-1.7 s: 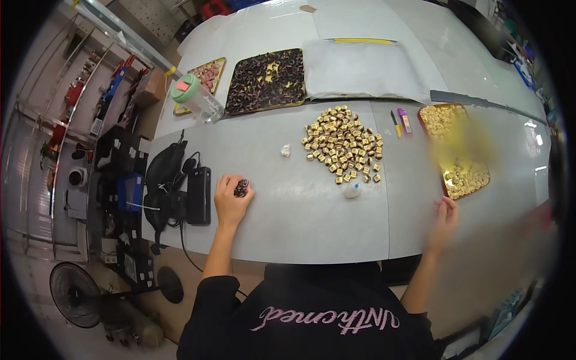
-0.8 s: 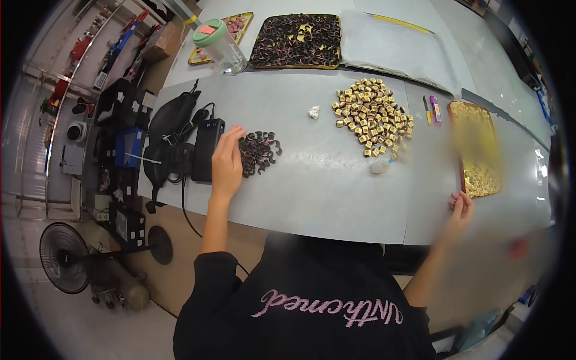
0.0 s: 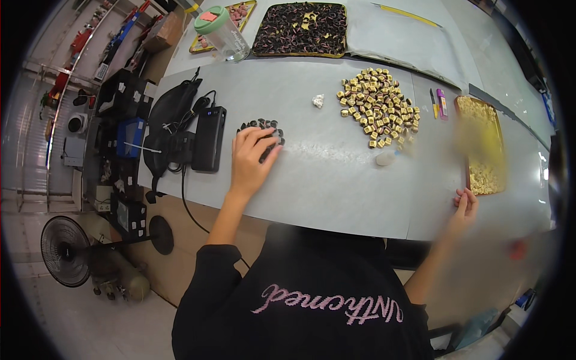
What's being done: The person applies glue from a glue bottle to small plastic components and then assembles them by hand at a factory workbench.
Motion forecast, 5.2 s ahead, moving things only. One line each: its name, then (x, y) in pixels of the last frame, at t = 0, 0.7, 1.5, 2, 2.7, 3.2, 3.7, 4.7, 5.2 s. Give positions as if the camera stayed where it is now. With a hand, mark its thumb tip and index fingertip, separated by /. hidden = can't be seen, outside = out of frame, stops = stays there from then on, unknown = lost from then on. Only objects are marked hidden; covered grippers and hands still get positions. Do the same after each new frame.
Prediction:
glue bottle with blue tip: (385, 158) (385, 158) (385, 158) (401, 136) (413, 127) (439, 131) (437, 137) stops
black C-shaped piece: hidden hidden (332, 148) (357, 155) (362, 158) (359, 154) (354, 151) stops
left hand: (277, 148)/(274, 140) (289, 140)/(289, 134) (328, 152)/(332, 144) (352, 164)/(353, 150) (359, 167)/(358, 150) (356, 166)/(356, 150) (352, 160)/(351, 147) (352, 154)/(352, 142) (352, 155)/(352, 142)
right hand: (465, 195)/(464, 189) (466, 194)/(464, 188) (420, 186)/(429, 170) (396, 142)/(399, 122) (426, 127)/(412, 116) (433, 134)/(449, 122) (464, 167)/(467, 162) (483, 166)/(486, 153) (477, 151)/(490, 149)

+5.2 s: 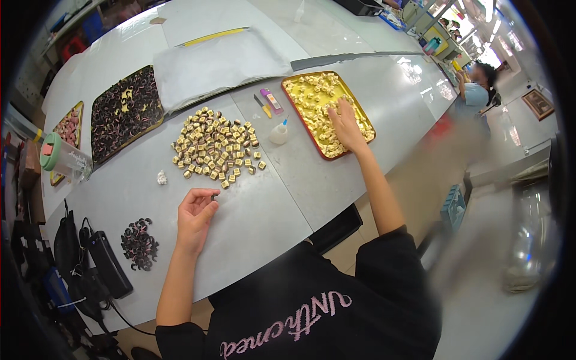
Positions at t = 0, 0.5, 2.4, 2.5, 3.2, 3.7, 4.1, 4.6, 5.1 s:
glue bottle with blue tip: (279, 134) (279, 134) (279, 134) (279, 134) (279, 134) (279, 134) (279, 134) (279, 134) (282, 123)
handful of cream pieces: hidden hidden (330, 110) (329, 109) (340, 99) (311, 149) (307, 151) stops
right hand: (330, 111)/(343, 100) (335, 135)/(350, 102) (323, 106)/(325, 104) (323, 107)/(324, 104) (328, 95)/(328, 92) (306, 147)/(305, 137) (308, 145)/(305, 136) (292, 135)/(296, 115) (277, 129)/(277, 111)

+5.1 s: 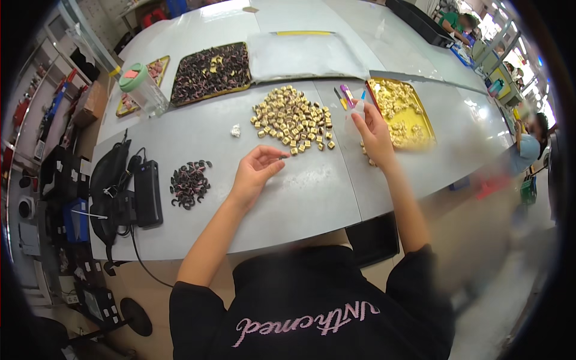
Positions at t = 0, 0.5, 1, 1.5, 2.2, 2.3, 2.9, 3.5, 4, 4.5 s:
glue bottle with blue tip: (356, 113) (339, 106) (330, 127) (326, 131) (321, 131) (321, 131) (321, 130) (321, 130) (352, 115) (350, 156)
black C-shaped piece: (282, 159) (302, 173) (302, 174) (301, 179) (301, 181) (301, 181) (301, 181) (300, 181) (295, 179) (293, 182)
left hand: (283, 164)/(280, 153) (300, 182)/(294, 166) (299, 181)/(289, 167) (301, 190)/(287, 170) (302, 194)/(287, 172) (302, 194)/(287, 172) (301, 192)/(286, 173) (301, 192)/(286, 172) (296, 189)/(282, 170) (296, 189)/(281, 173)
right hand: (351, 117)/(354, 104) (350, 101)/(330, 94) (340, 115)/(322, 116) (332, 124)/(322, 123) (331, 124)/(319, 126) (331, 125)/(318, 126) (333, 124)/(321, 126) (335, 124)/(323, 124) (359, 126)/(359, 108) (371, 163)/(382, 148)

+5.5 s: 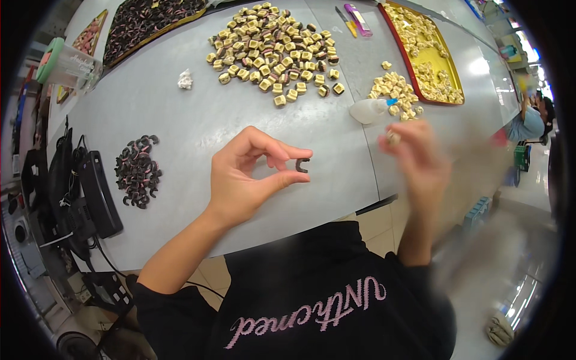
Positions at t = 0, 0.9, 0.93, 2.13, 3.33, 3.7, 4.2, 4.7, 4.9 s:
handful of black C-shaped pieces: (138, 171) (138, 171) (138, 171) (138, 171) (143, 163) (134, 171) (131, 169) (127, 176) (127, 176)
black C-shaped piece: (301, 165) (306, 180) (306, 181) hidden hidden hidden hidden hidden hidden
small cream piece: (392, 139) (315, 181) (315, 182) hidden hidden hidden hidden hidden hidden
left hand: (300, 178)/(278, 157) (304, 190)/(289, 178) (304, 190)/(289, 179) (301, 158)/(285, 151) (166, 162)/(135, 138) (176, 145)/(147, 121) (165, 121)/(149, 108) (196, 117)/(181, 105) (208, 123)/(195, 108)
right hand: (387, 146)/(387, 125) (320, 180)/(314, 156) (319, 182)/(313, 156) (320, 145)/(310, 123) (314, 138)/(307, 118) (303, 132)/(297, 116) (297, 132)/(291, 121) stops

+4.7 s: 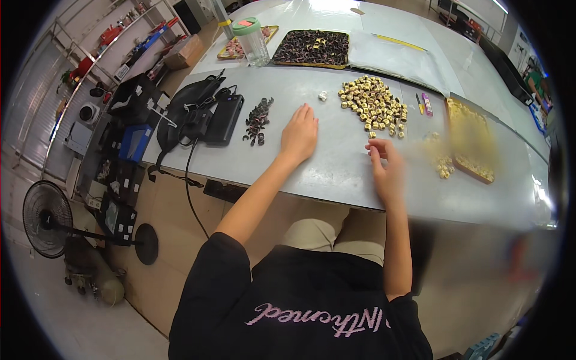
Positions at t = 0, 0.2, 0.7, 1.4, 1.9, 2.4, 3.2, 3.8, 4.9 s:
black C-shaped piece: hidden hidden (290, 155) (295, 165) hidden hidden (281, 162) stops
black C-shaped piece: hidden hidden hidden hidden (321, 147) (330, 149) (336, 143) hidden (332, 137)
left hand: (317, 121)/(310, 111) (323, 126)/(318, 116) (289, 163)/(289, 149) (296, 172)/(296, 158) (295, 173)/(294, 162) (282, 170)/(282, 158) (285, 150)/(288, 141) (289, 157)/(292, 146) (289, 159)/(288, 145)
right hand: (373, 149)/(371, 143) (373, 149)/(371, 143) (339, 159)/(336, 149) (338, 173)/(338, 165) (333, 156)/(329, 147) (342, 156)/(333, 149) (346, 147)/(340, 139) (333, 146)/(328, 137) (349, 134)/(339, 126)

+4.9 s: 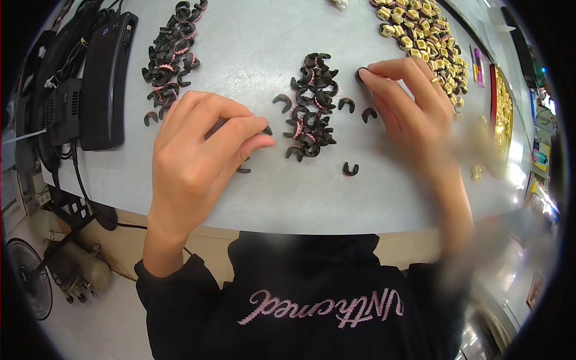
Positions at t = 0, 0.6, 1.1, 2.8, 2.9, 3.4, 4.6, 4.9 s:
black C-shaped piece: (360, 75) (369, 73) (377, 71) stops
black C-shaped piece: hidden hidden (332, 66) (352, 65) stops
left hand: (257, 142)/(255, 121) (261, 136)/(252, 119) (255, 128)/(250, 118) (248, 124)/(250, 116) (248, 124)/(250, 116) (248, 124)/(250, 116) (249, 125)/(250, 118) (244, 124)/(247, 117)
right hand: (382, 89)/(372, 76) (349, 64)/(332, 49) (355, 74)/(349, 62) (321, 27)/(322, 30) (310, 23)/(306, 20) (323, 77)/(307, 67) (380, 100)/(379, 83) (380, 104)/(383, 94)

